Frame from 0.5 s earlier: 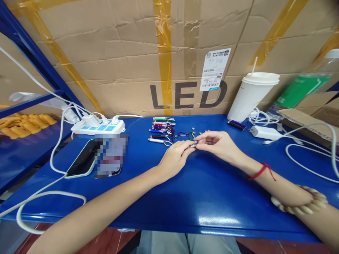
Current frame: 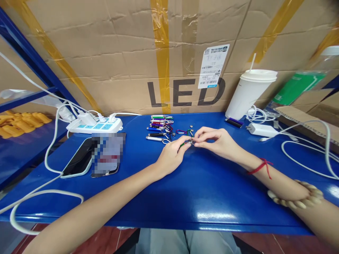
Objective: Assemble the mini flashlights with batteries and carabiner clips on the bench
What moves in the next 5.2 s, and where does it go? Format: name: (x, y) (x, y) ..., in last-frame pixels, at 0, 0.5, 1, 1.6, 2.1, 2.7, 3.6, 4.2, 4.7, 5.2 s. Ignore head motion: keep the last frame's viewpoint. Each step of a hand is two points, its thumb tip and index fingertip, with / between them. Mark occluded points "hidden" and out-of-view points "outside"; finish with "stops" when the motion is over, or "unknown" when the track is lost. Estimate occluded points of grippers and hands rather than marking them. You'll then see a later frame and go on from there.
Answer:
left hand: (189, 143)/(195, 141) (188, 142)/(193, 139) (189, 142)/(195, 140) (191, 143)/(195, 140) (191, 144)/(196, 141) (188, 142)/(192, 139) (190, 147)/(189, 150) (188, 147)/(187, 151) (188, 145)/(191, 146) (188, 146)/(194, 144)
right hand: (195, 145)/(194, 145) (203, 127)/(202, 125) (202, 137)/(201, 133) (202, 145)/(198, 132) (199, 144)/(197, 137) (196, 136)/(194, 131) (193, 150)/(197, 150) (190, 148)/(195, 150) (190, 145)/(197, 149) (187, 145)/(198, 151)

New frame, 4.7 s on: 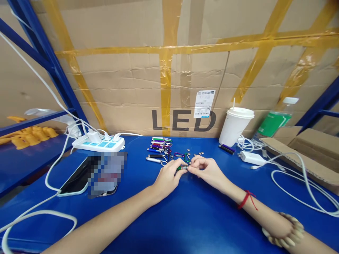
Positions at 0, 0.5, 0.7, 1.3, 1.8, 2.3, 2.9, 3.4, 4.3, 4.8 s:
left hand: (185, 168)/(188, 169) (185, 169)/(190, 168) (184, 170)/(188, 171) (184, 173)/(185, 174) (185, 173)/(185, 174) (186, 173)/(186, 174) (186, 173)/(186, 175) (187, 174)/(187, 176) stops
right hand: (187, 169)/(193, 173) (184, 168)/(194, 175) (183, 169)/(192, 176) (182, 171)/(194, 180) (183, 169)/(193, 178) (186, 170)/(192, 174) (186, 170)/(193, 178) (186, 171)/(193, 181) (187, 172)/(193, 183) (187, 172)/(198, 187)

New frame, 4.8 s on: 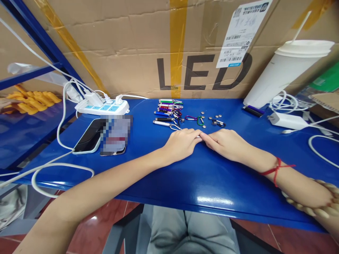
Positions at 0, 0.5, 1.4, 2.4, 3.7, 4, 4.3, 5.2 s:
green mini flashlight body: (197, 137) (196, 138) (198, 136) (200, 132) (201, 133) (202, 134) (201, 135) (197, 127)
left hand: (201, 138)/(199, 138) (200, 138)/(199, 139) (199, 138)/(200, 138) (200, 133)/(204, 132) (204, 135)/(207, 136) (204, 137)/(206, 138) (204, 137)/(205, 139) (197, 131)/(201, 126)
right hand: (199, 134)/(210, 150) (199, 135)/(211, 151) (201, 137)/(216, 150) (212, 147)/(224, 149) (206, 135)/(205, 137) (207, 135)/(208, 139) (207, 134)/(209, 142) (205, 130)/(203, 124)

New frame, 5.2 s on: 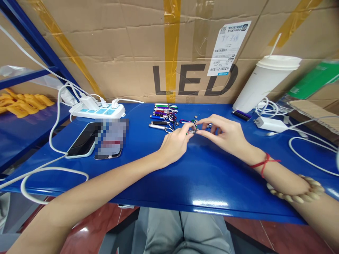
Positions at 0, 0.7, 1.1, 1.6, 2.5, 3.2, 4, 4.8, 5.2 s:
green mini flashlight body: (191, 131) (191, 134) (192, 137) (192, 138) (192, 137) (192, 135) (195, 134) (194, 136) (192, 132)
left hand: (191, 134)/(195, 129) (192, 136)/(193, 136) (192, 140)/(194, 139) (193, 140)/(194, 140) (194, 140)/(195, 139) (194, 137)/(196, 136) (192, 137)/(197, 141) (191, 137)/(197, 140) (192, 133)/(198, 135)
right hand: (198, 133)/(196, 127) (197, 136)/(197, 136) (198, 138)/(199, 141) (198, 138)/(202, 142) (196, 136)/(206, 142) (195, 133)/(206, 139) (194, 137)/(206, 144) (194, 139)/(208, 142) (194, 139)/(202, 142)

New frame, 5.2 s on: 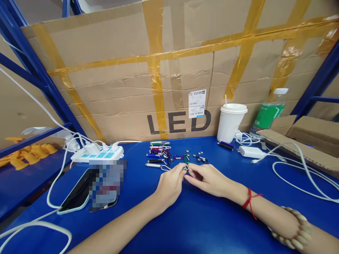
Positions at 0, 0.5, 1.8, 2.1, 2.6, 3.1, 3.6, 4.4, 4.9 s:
green mini flashlight body: (184, 170) (183, 167) (183, 168) (184, 169) (185, 169) (187, 169) (188, 172) (190, 174) (188, 174)
left hand: (184, 171)/(190, 172) (182, 168)/(187, 170) (183, 173)/(187, 169) (184, 173)/(188, 170) (184, 170)/(188, 171) (185, 173)/(189, 171) (189, 175)/(191, 173) (191, 178)/(191, 179) (190, 178)/(190, 175)
right hand: (187, 177)/(194, 180) (190, 159)/(188, 155) (194, 181)/(195, 176) (196, 184)/(196, 177) (204, 192)/(210, 176) (205, 193)/(212, 175) (197, 177)/(212, 171) (191, 162)/(207, 172) (188, 165)/(201, 174)

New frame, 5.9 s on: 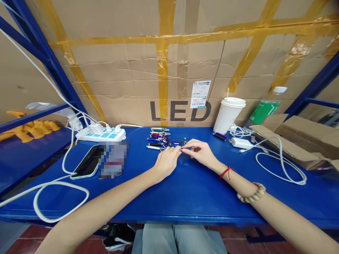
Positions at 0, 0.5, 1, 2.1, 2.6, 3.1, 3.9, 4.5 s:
green mini flashlight body: (179, 150) (181, 152) (183, 154) (181, 152) (176, 153) (181, 158) (182, 161) (181, 156)
left hand: (180, 152)/(180, 152) (181, 154)/(182, 155) (182, 157)/(185, 158) (181, 155)/(182, 151) (182, 152)/(181, 150) (187, 157)/(185, 155) (188, 159)/(187, 157) (188, 156)/(185, 153)
right hand: (183, 150)/(182, 149) (184, 153)/(184, 153) (186, 155)/(188, 157) (184, 150)/(188, 156) (197, 141)/(197, 143) (198, 147)/(196, 147) (197, 149)/(198, 147) (197, 144)/(192, 139)

